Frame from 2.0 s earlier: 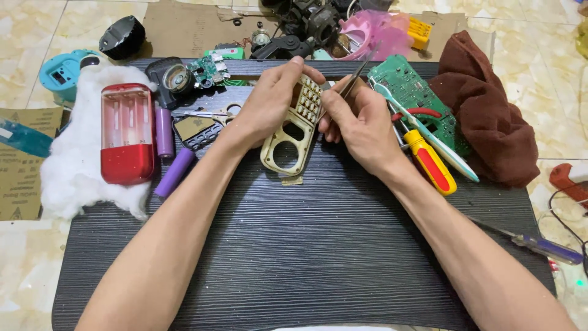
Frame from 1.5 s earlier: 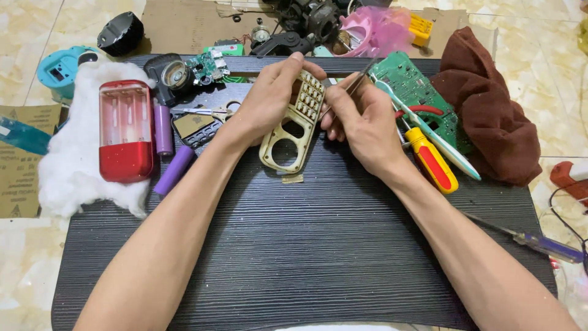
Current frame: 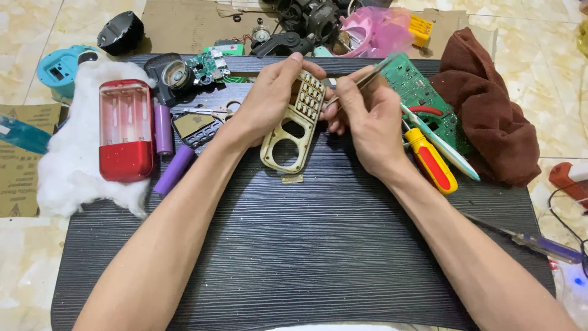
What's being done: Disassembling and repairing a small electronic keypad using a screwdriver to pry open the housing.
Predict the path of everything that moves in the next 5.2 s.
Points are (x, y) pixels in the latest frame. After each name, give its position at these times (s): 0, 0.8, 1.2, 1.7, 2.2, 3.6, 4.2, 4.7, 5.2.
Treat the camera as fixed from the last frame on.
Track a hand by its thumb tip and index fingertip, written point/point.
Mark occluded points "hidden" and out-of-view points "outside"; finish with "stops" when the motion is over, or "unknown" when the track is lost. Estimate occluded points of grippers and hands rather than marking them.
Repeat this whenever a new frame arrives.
metal tweezers: (360, 82) (359, 98) (358, 100) (359, 99) (354, 101) (370, 94) (367, 99) (368, 100) (369, 104)
left hand: (299, 56)/(324, 77) (309, 64)/(322, 80) (308, 65)/(321, 80) (307, 63)/(321, 79) (307, 64)/(320, 82) (306, 62)/(325, 78) (307, 81)/(325, 81) (327, 114)/(332, 82) (326, 113)/(333, 84)
right hand: (343, 83)/(340, 87) (330, 97)/(342, 104) (325, 101)/(336, 105) (325, 101)/(337, 106) (325, 100)/(337, 108) (334, 101)/(345, 95) (337, 97)/(353, 95) (343, 91)/(356, 93) (338, 95)/(355, 100)

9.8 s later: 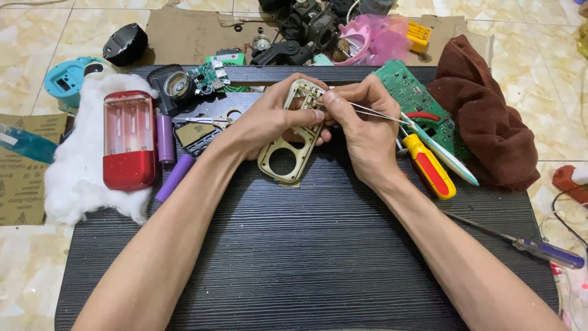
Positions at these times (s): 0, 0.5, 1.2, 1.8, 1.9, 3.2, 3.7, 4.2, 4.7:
cream plastic housing with keypad: (292, 131) (292, 130) (287, 131) (277, 111) stops
metal tweezers: (361, 109) (363, 107) (368, 105) stops
left hand: (321, 119)/(327, 91) (321, 119)/(327, 89) (319, 131)/(303, 96) (330, 132)/(304, 90) (326, 137)/(307, 94) (324, 129)/(306, 100) (324, 130)/(305, 99) (325, 131)/(304, 99) (322, 130)/(301, 102)
right hand: (327, 96)/(340, 102) (330, 94)/(341, 102) (336, 92)/(347, 89) (343, 90)/(352, 90) (343, 91)/(351, 91) (338, 96)/(347, 96) (337, 95)/(345, 96) (337, 94)/(348, 94) (334, 102)/(344, 95)

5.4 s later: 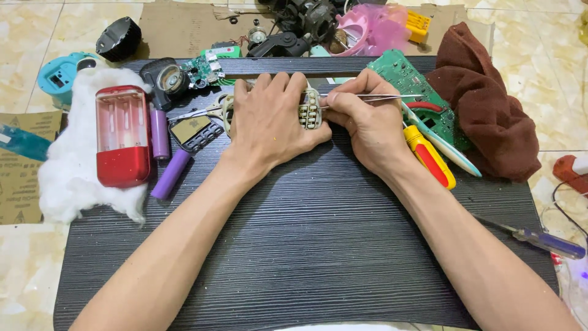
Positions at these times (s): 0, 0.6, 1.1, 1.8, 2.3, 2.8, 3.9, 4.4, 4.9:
cream plastic housing with keypad: (273, 111) (274, 112) (274, 112) (274, 116) (285, 121) (287, 122) stops
left hand: (325, 124)/(296, 92) (329, 119)/(293, 93) (330, 119)/(293, 92) (332, 112)/(296, 97) (321, 124)/(290, 94) (323, 119)/(293, 94) (324, 121)/(292, 97) (327, 119)/(292, 99) (331, 121)/(296, 98)
right hand: (334, 100)/(347, 96) (328, 101)/(339, 98) (330, 99)/(341, 98) (325, 96)/(336, 97) (331, 84)/(344, 83) (329, 84)/(340, 86) (329, 83)/(341, 87) (331, 85)/(342, 89) (338, 79)/(346, 84)

